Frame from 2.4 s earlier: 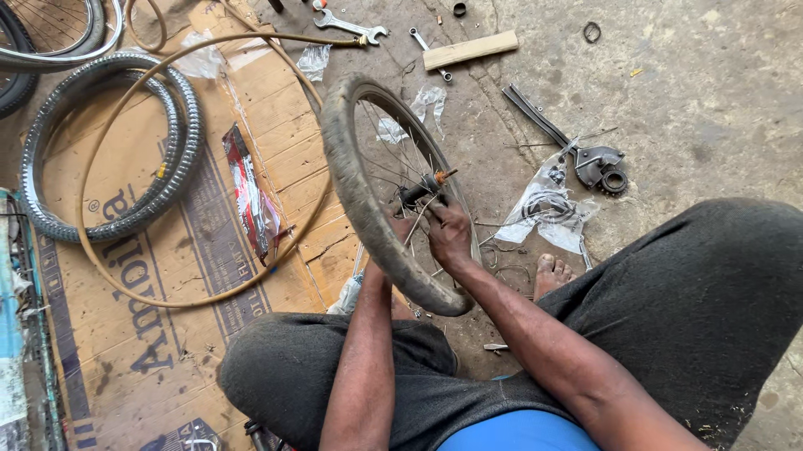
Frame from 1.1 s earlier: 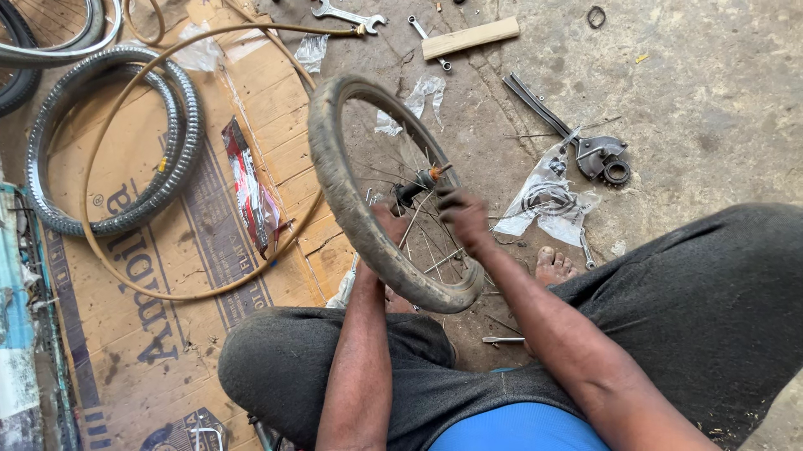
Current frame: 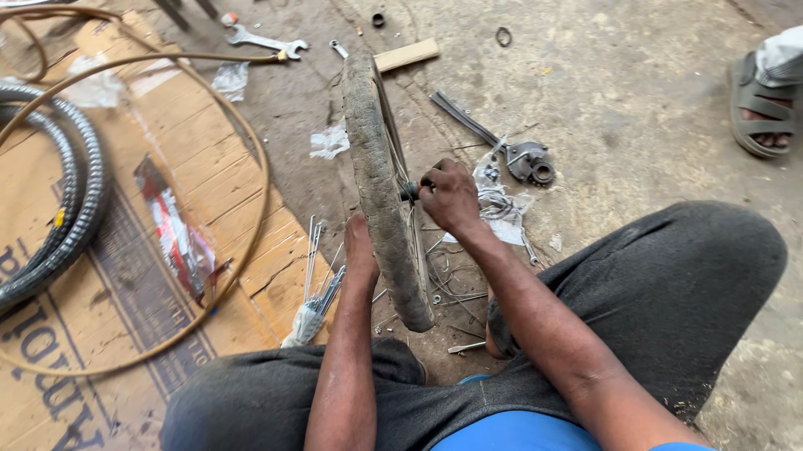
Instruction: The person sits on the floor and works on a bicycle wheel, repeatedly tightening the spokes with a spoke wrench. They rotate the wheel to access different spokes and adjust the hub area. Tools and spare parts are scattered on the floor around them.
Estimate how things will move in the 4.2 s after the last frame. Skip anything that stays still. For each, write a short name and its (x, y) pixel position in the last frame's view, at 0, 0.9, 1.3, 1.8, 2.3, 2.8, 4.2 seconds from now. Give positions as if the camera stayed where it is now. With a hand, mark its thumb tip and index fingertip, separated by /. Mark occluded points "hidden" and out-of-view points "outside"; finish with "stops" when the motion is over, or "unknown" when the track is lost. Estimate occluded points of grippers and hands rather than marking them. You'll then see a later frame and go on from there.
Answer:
bicycle wheel with worn tire: (390, 192) (378, 186) (397, 186) (356, 200) (340, 181) (372, 173) (341, 173)
left hand: (381, 213)/(383, 221) (367, 200)/(377, 211) (366, 207)/(384, 213) (366, 222)/(352, 215) (302, 176)/(245, 142) (335, 176)/(299, 121) (338, 179)/(303, 119)
right hand: (424, 189)/(427, 188) (454, 182)/(460, 173) (433, 186)/(432, 187) (447, 179)/(447, 173) (410, 189)/(406, 185) (415, 196)/(405, 182) (422, 212)/(421, 195)

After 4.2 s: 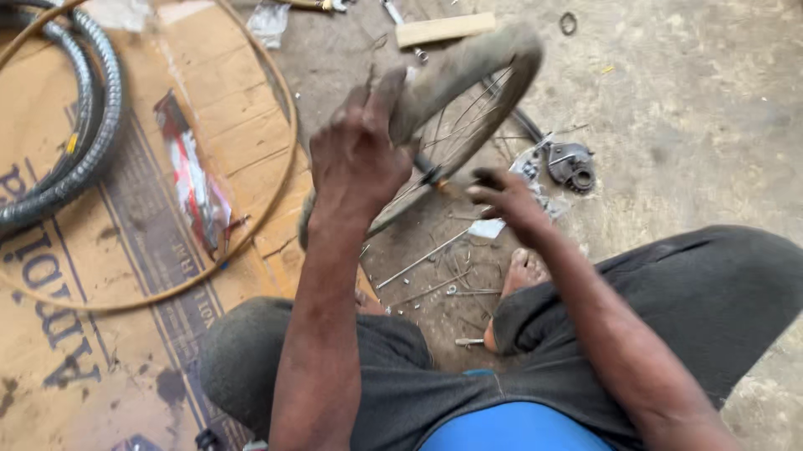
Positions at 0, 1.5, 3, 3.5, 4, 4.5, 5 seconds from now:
bicycle wheel with worn tire: (423, 140) (424, 151) (419, 151) (428, 154) (429, 153) (443, 148) (445, 154)
left hand: (416, 146)/(402, 78) (420, 151)/(402, 93) (413, 147)/(394, 98) (426, 156)/(403, 95) (424, 146)/(404, 98) (430, 133)/(428, 108) (469, 136)/(449, 90)
right hand: (475, 197)/(473, 181) (482, 193)/(468, 206) (492, 220)/(492, 230) (456, 207)/(453, 204) (449, 196)/(448, 203) (465, 213)/(469, 193) (466, 184)/(465, 181)

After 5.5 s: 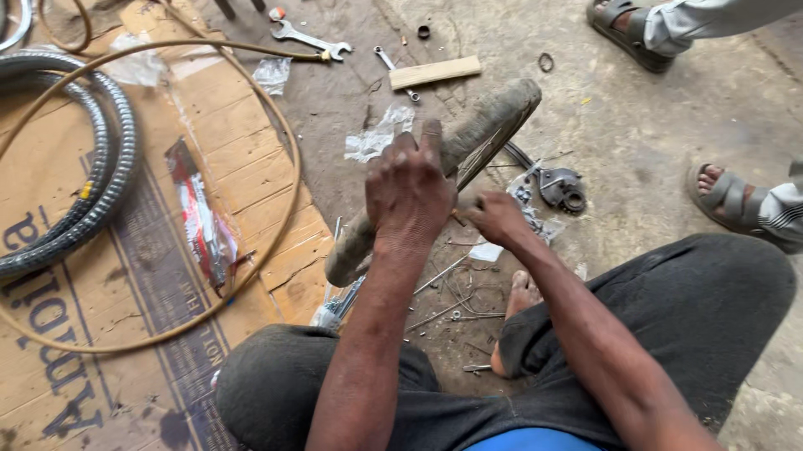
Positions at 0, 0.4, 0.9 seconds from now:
left hand: (432, 158)/(424, 122) (406, 159)/(400, 112) (410, 158)/(402, 110)
right hand: (471, 219)/(477, 221) (477, 258)/(475, 249) (467, 211)/(467, 216)

